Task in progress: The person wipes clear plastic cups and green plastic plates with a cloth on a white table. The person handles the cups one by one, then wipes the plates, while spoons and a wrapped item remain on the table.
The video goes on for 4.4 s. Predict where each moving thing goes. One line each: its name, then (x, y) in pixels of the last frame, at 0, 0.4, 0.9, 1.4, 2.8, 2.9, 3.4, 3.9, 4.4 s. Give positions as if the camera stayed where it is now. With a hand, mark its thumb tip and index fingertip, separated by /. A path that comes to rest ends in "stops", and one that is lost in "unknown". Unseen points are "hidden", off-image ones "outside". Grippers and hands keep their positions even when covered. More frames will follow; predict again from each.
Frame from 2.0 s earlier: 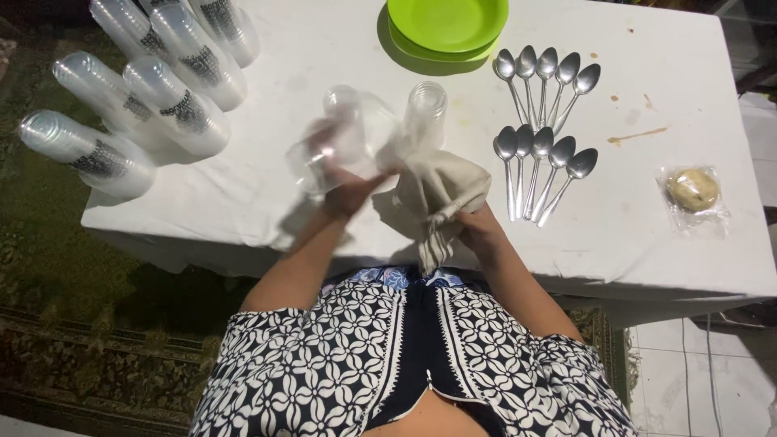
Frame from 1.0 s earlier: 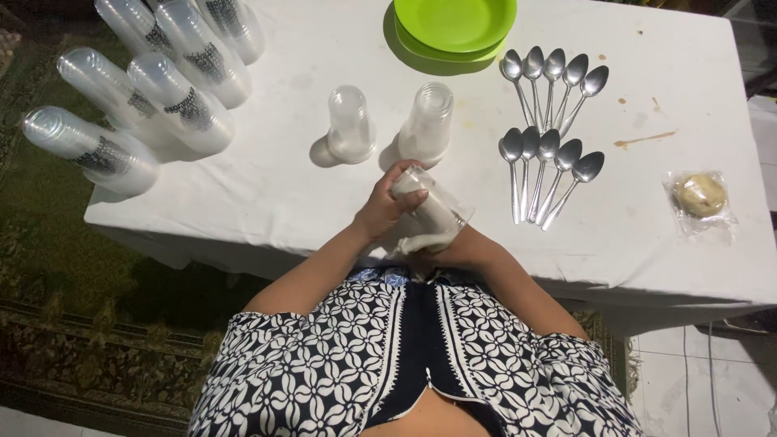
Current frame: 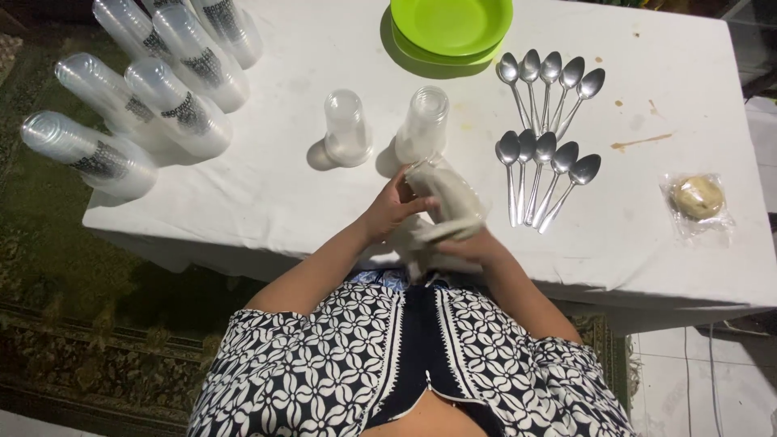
beige cloth: (444, 211) (452, 205) (439, 203) (431, 197) (430, 198) (431, 197) (439, 189) (433, 215) (441, 214)
clear plastic cup: (442, 198) (450, 186) (432, 192) (428, 110) hidden hidden hidden hidden hidden
clear plastic cup: (345, 123) (345, 123) (345, 123) (345, 123) (351, 127) (351, 124) (373, 144) (431, 199) (439, 201)
left hand: (434, 205)/(431, 167) (439, 206)/(436, 175) (440, 195)/(439, 182) (440, 138)/(409, 87) (364, 140)/(336, 86) (360, 132)/(336, 86) (382, 153)/(364, 121) (427, 179)/(422, 163) (436, 207)/(434, 146)
right hand: (447, 242)/(447, 216) (418, 221)/(420, 191) (411, 247)/(414, 177) (440, 228)/(435, 210) (438, 231)/(432, 215) (440, 231)/(435, 214) (449, 217)/(444, 178) (418, 268)/(418, 234) (418, 227)/(431, 209)

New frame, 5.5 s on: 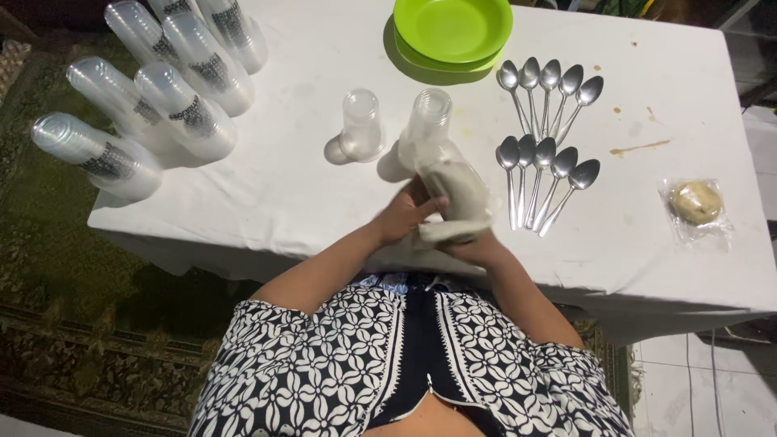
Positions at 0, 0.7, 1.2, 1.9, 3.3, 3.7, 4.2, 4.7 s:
beige cloth: (454, 200) (445, 195) (465, 196) (475, 189) (441, 207) (442, 205) (453, 189) (425, 208)
clear plastic cup: (447, 185) (426, 119) hidden hidden hidden hidden hidden hidden
clear plastic cup: (361, 121) (361, 121) (361, 125) (289, 113) (439, 198) (440, 191) (429, 159) (427, 119)
left hand: (445, 200)/(448, 178) (432, 144)/(386, 80) (370, 169)/(344, 121) (359, 115)/(292, 82) (437, 215)/(431, 170) (429, 220)/(425, 201) (444, 196)/(426, 138) (439, 160)/(402, 87)
right hand: (437, 227)/(437, 198) (446, 220)/(443, 199) (498, 191)/(486, 186) (507, 188)/(476, 176) (428, 245)/(425, 188) (416, 250)/(420, 218) (426, 245)/(429, 208) (439, 240)/(436, 215)

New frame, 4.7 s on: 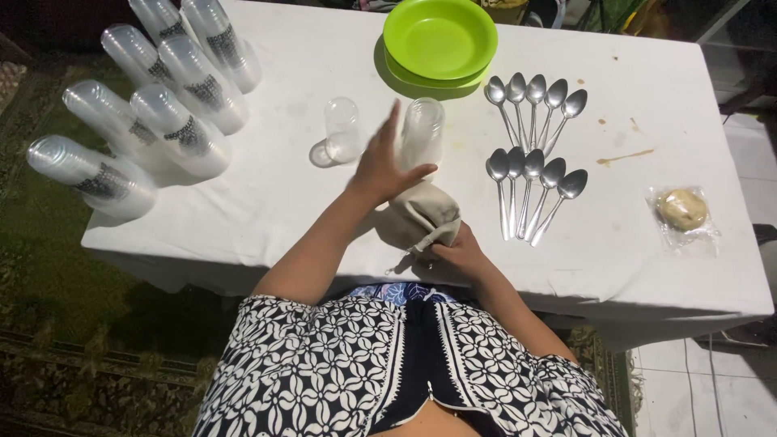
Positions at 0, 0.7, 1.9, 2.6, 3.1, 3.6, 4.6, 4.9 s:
beige cloth: (421, 218) (438, 199) (456, 203) (400, 226) (405, 227) stops
clear plastic cup: (342, 130) (348, 139) (452, 191) (408, 136) hidden hidden hidden hidden
stack of clear cups with black print: (92, 177) (92, 177) (92, 177) (92, 177) (92, 177) (121, 177) (162, 174) (162, 174)
left hand: (434, 171)/(396, 101) (323, 118)/(308, 98) (457, 220)/(439, 157) (397, 169)/(337, 108) (156, 192)/(38, 186) (187, 200)/(97, 210) (397, 181)/(367, 116) (409, 189)/(388, 109)
right hand: (436, 250)/(432, 224) (469, 202)/(449, 204) (420, 247)/(427, 192) (418, 258)/(408, 230) (426, 256)/(414, 230) (435, 256)/(420, 228) stops

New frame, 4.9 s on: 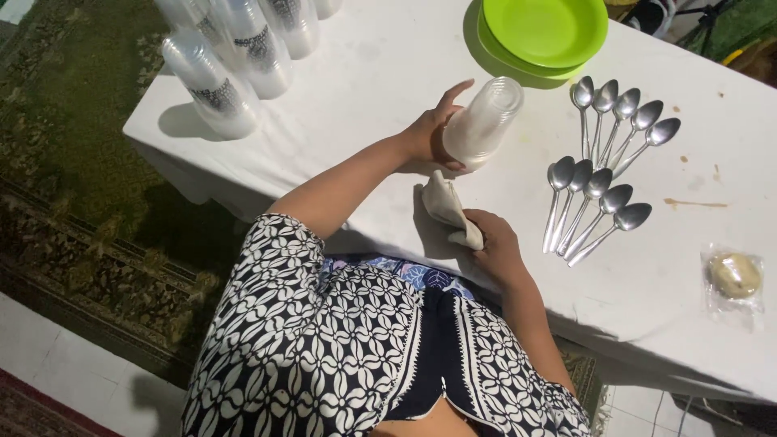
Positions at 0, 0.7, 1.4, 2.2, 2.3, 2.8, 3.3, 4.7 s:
beige cloth: (448, 209) (447, 208) (448, 209) (465, 195) (467, 188) (457, 188) (483, 166) (475, 164)
stack of plain clear cups: (482, 123) (204, 143) (143, 67) (153, 43) stops
green plastic plate: (545, 22) (545, 22) (545, 22) (545, 22) (545, 22) (545, 22) (545, 22) outside
stack of green plastic plates: (540, 34) (540, 34) (540, 34) (540, 34) (540, 34) (540, 34) (540, 34) (419, 2)
left hand: (459, 173)/(467, 81) (278, 166)/(221, 167) (129, 86)/(131, 85) (139, 117)/(74, 96) (196, 129)/(120, 95) (513, 95)/(501, 35) (502, 39)/(503, 38) (359, 17)/(353, 15)
right hand: (468, 252)/(462, 215) (473, 250)/(457, 212) (455, 245)/(459, 216) (474, 233)/(473, 207) (476, 231)/(478, 201) (458, 194)/(460, 189) (490, 163)/(486, 158) (487, 163)/(485, 158)

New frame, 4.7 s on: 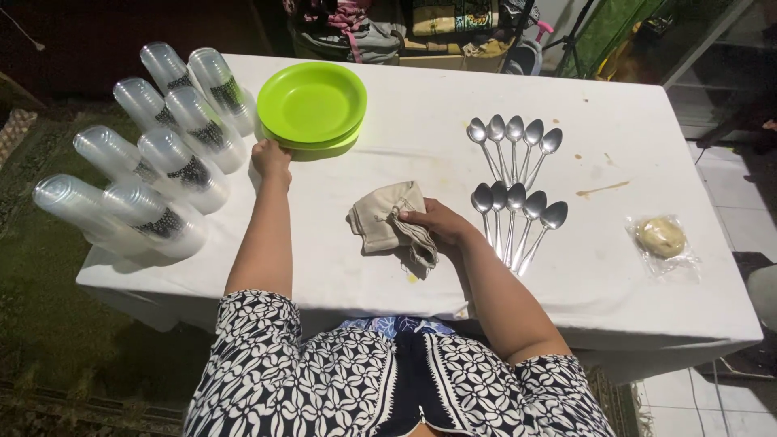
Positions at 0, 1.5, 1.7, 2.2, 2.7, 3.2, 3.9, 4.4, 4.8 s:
beige cloth: (392, 221) (434, 126) (408, 146) (437, 131) (411, 149) (464, 127) (445, 161) (493, 152) (468, 161)
green plastic plate: (312, 102) (400, 164) (416, 179) (425, 175) (418, 181) (418, 175) (386, 134) (425, 130) (400, 113)
stack of green plastic plates: (312, 114) (309, 89) stops
left hand: (271, 136)/(266, 136) (345, 161)/(351, 147) (361, 165)/(376, 158) (373, 163)/(386, 154) (363, 159)/(382, 154) (365, 168)/(378, 156) (331, 149)/(339, 133) (401, 180)/(394, 176) (397, 167)/(391, 165)
right hand: (401, 217)/(400, 214) (419, 144)/(434, 123) (398, 180)/(390, 154) (422, 155)/(419, 135) (381, 213)/(378, 159) (439, 141)/(444, 135) (411, 158)/(428, 159) (462, 150)/(459, 145) (428, 145)/(427, 160)

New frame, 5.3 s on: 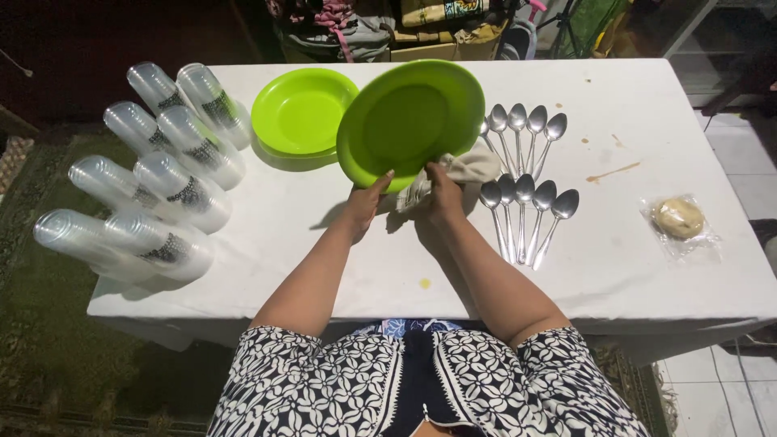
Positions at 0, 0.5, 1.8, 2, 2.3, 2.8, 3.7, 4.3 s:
beige cloth: (454, 174) (483, 114) (385, 160) (386, 164) (477, 119) (425, 142) (369, 174) (395, 165)
green plastic plate: (410, 126) (424, 151) (411, 137) (361, 107) (363, 115) (444, 167) (375, 123) (414, 160)
left hand: (397, 173)/(386, 161) (370, 157)/(386, 157) (334, 140)/(349, 134) (287, 126)/(298, 126) (296, 133)/(309, 131) (385, 166)/(398, 163) (303, 139)/(322, 134) (360, 149)/(366, 152)
right hand: (426, 158)/(427, 163) (475, 125)/(484, 102) (376, 215)/(361, 184) (395, 200)/(376, 186) (464, 146)/(466, 140) (405, 184)/(419, 160) (366, 215)/(347, 198) (426, 150)/(423, 157)

